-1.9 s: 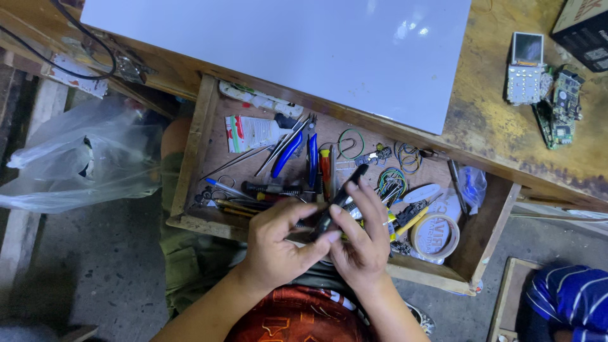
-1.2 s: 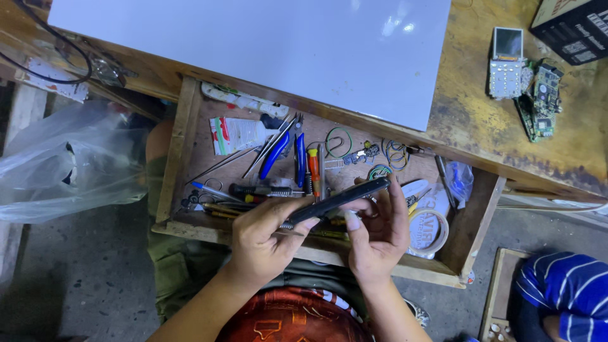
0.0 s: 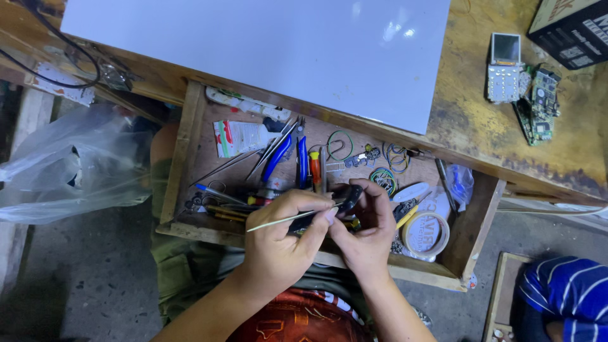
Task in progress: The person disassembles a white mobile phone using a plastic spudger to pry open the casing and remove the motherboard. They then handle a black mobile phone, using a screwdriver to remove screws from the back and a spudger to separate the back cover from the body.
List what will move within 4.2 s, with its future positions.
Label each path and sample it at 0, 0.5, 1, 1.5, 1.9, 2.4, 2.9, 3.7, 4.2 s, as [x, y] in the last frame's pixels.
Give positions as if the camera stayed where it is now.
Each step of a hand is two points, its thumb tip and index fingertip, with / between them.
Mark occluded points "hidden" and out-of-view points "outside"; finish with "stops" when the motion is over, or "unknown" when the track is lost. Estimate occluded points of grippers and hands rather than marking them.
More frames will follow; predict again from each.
black mobile phone body: [333, 205] [337, 202] [327, 207] [332, 201] [333, 202] [363, 219] [346, 218] [349, 217] [351, 221]
black phone back cover: [333, 205] [336, 202] [326, 206] [329, 199] [332, 200] [257, 178] [246, 180] stops
black battery with white heart logo: hidden hidden hidden hidden hidden [360, 207] [340, 207] [311, 181] outside
thin flat pry tool: [290, 219] [309, 259] [318, 246] [326, 233] [332, 224] [336, 237] [340, 251] [319, 211] outside
left hand: [328, 211]/[324, 202] [328, 226]/[330, 216] [303, 192]/[313, 178] [327, 206]/[327, 189] [323, 203]/[321, 187] [247, 155]/[241, 147] [338, 239]/[336, 219] [322, 186]/[320, 170] [195, 16]/outside
right hand: [327, 216]/[353, 183] [322, 216]/[348, 180] [319, 224]/[340, 175] [323, 226]/[336, 178] [324, 226]/[335, 178] [391, 194]/[358, 158] [362, 193]/[336, 171] [364, 187]/[335, 176] [374, 194]/[338, 168]

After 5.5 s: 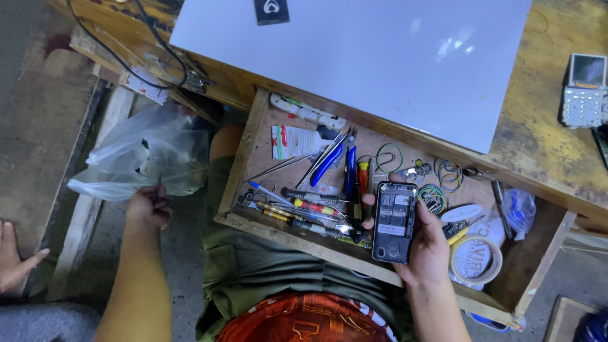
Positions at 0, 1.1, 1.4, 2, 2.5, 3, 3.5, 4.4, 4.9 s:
black mobile phone body: [393, 222] [406, 223] [410, 219] [415, 220] [414, 212] [416, 214] [413, 217] [418, 215] [420, 214]
thin flat pry tool: [158, 186] [330, 184] [324, 188] [320, 194] stops
orange screwdriver with yellow cap: [363, 178] [363, 178] [363, 178] [368, 201] [362, 230] [394, 240] [399, 243] [408, 248] [415, 251]
left hand: [154, 180]/[159, 180] [327, 201]/[330, 184] [312, 201]/[308, 192] [368, 217]/[366, 185] [365, 242]/[339, 221] [394, 250]/[386, 231] [393, 273]/[409, 261] [412, 264]/[398, 244] [412, 264]/[409, 252]
right hand: [422, 205]/[393, 180] [432, 202]/[401, 190] [440, 203]/[409, 189] [449, 205]/[415, 193] [456, 201]/[415, 177] [457, 202]/[412, 177] [448, 202]/[409, 182] [463, 205]/[413, 181] [456, 201]/[412, 181]

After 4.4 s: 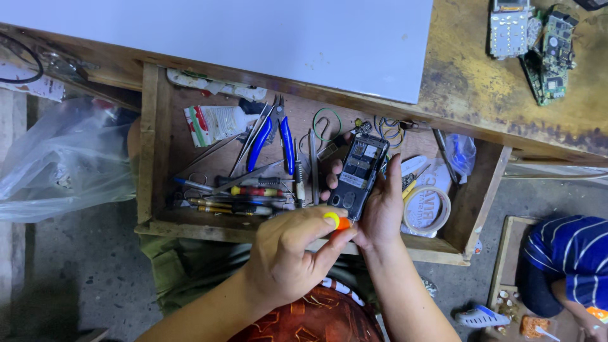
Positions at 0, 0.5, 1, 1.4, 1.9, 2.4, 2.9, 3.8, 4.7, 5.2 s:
orange screwdriver with yellow cap: [336, 222] [344, 224] [349, 231] [341, 224] [348, 221] [340, 220] [340, 226] [341, 206] [320, 220] [315, 219]
left hand: [351, 234]/[326, 220] [351, 233]/[336, 227] [350, 241]/[344, 233] [354, 231]/[338, 217] [353, 230]/[343, 210] [355, 234]/[337, 212] [352, 235]/[332, 220] [351, 220]/[332, 197] [319, 227]/[309, 216] [327, 229]/[323, 218]
right hand: [401, 156]/[349, 139] [393, 153]/[347, 140] [392, 152]/[348, 140] [391, 151]/[348, 142] [393, 153]/[350, 144] [390, 151]/[346, 140] [387, 150]/[343, 143] stops

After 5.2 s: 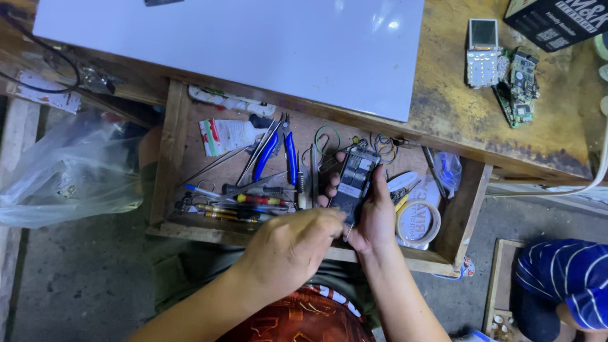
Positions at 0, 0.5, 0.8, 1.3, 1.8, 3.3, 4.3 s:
black mobile phone body: [352, 186] [350, 187] [353, 190] [368, 189] [414, 45] [381, 85] [377, 89]
orange screwdriver with yellow cap: [325, 222] [321, 221] [326, 225] [336, 232] [363, 7] outside outside
left hand: [333, 235]/[331, 223] [341, 230]/[319, 222] [335, 226]/[328, 215] [334, 234]/[332, 220] [367, 35]/outside [383, 16]/outside [374, 15]/outside
right hand: [383, 166]/[343, 156] [382, 166]/[339, 156] [381, 164]/[339, 158] [412, 172]/[358, 152] [414, 40]/outside [378, 114]/[409, 65] [375, 115]/[405, 70]

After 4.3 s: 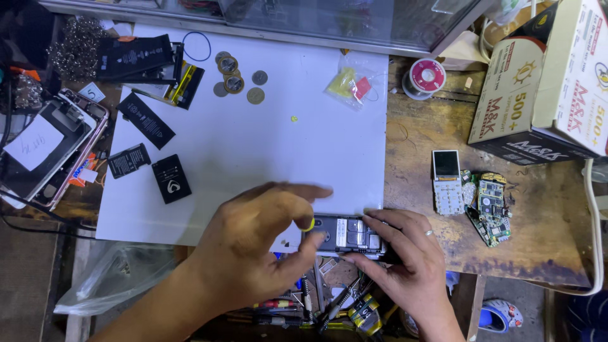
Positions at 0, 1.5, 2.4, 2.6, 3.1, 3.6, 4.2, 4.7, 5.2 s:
black mobile phone body: [347, 235] [352, 237] [362, 245] [365, 245] [362, 240] [363, 238] [360, 236] [349, 231] [342, 226]
orange screwdriver with yellow cap: [308, 224] [339, 205] hidden hidden [354, 211] [355, 209] [356, 207] [341, 230] [354, 250]
left hand: [317, 229]/[302, 216] [352, 216]/[332, 194] [361, 242]/[370, 214] [360, 233]/[367, 210] [362, 221]/[352, 195] [361, 223]/[348, 203] [361, 216]/[349, 191] [355, 244]/[333, 224] [353, 272]/[350, 256]
right hand: [349, 257]/[368, 218] [345, 259]/[366, 218] [349, 259]/[371, 225] [349, 258]/[371, 225] [362, 261]/[367, 228] [362, 259]/[367, 229] [362, 258]/[366, 227] stops

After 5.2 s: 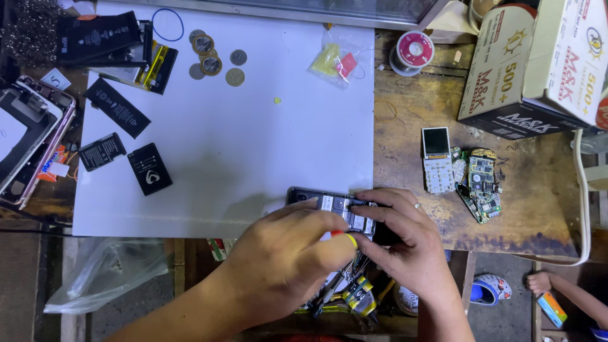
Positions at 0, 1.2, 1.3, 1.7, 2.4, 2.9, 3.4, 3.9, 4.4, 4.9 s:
black mobile phone body: [334, 211] [345, 211] [346, 211] [345, 215] [332, 210] [319, 200] [317, 202] [318, 199] [316, 192] [316, 193]
orange screwdriver with yellow cap: [346, 238] [324, 252] [338, 254] [329, 237] [335, 234] [359, 243] [364, 244] [370, 246] [376, 248] [371, 221]
left hand: [346, 260]/[341, 246] [348, 251]/[332, 240] [345, 253]/[337, 239] [339, 249]/[324, 229] [355, 239]/[325, 230] [369, 252]/[354, 238] [377, 279]/[387, 265] [380, 279]/[392, 266] [385, 249]/[378, 229] [385, 253]/[375, 239]
right hand: [356, 237]/[358, 211] [355, 236]/[359, 211] [355, 235]/[359, 210] [356, 243]/[359, 209] [354, 244]/[371, 201] [355, 241]/[369, 197] [360, 238]/[368, 195] [362, 235]/[369, 202] [351, 240]/[370, 201] [359, 236]/[368, 194]

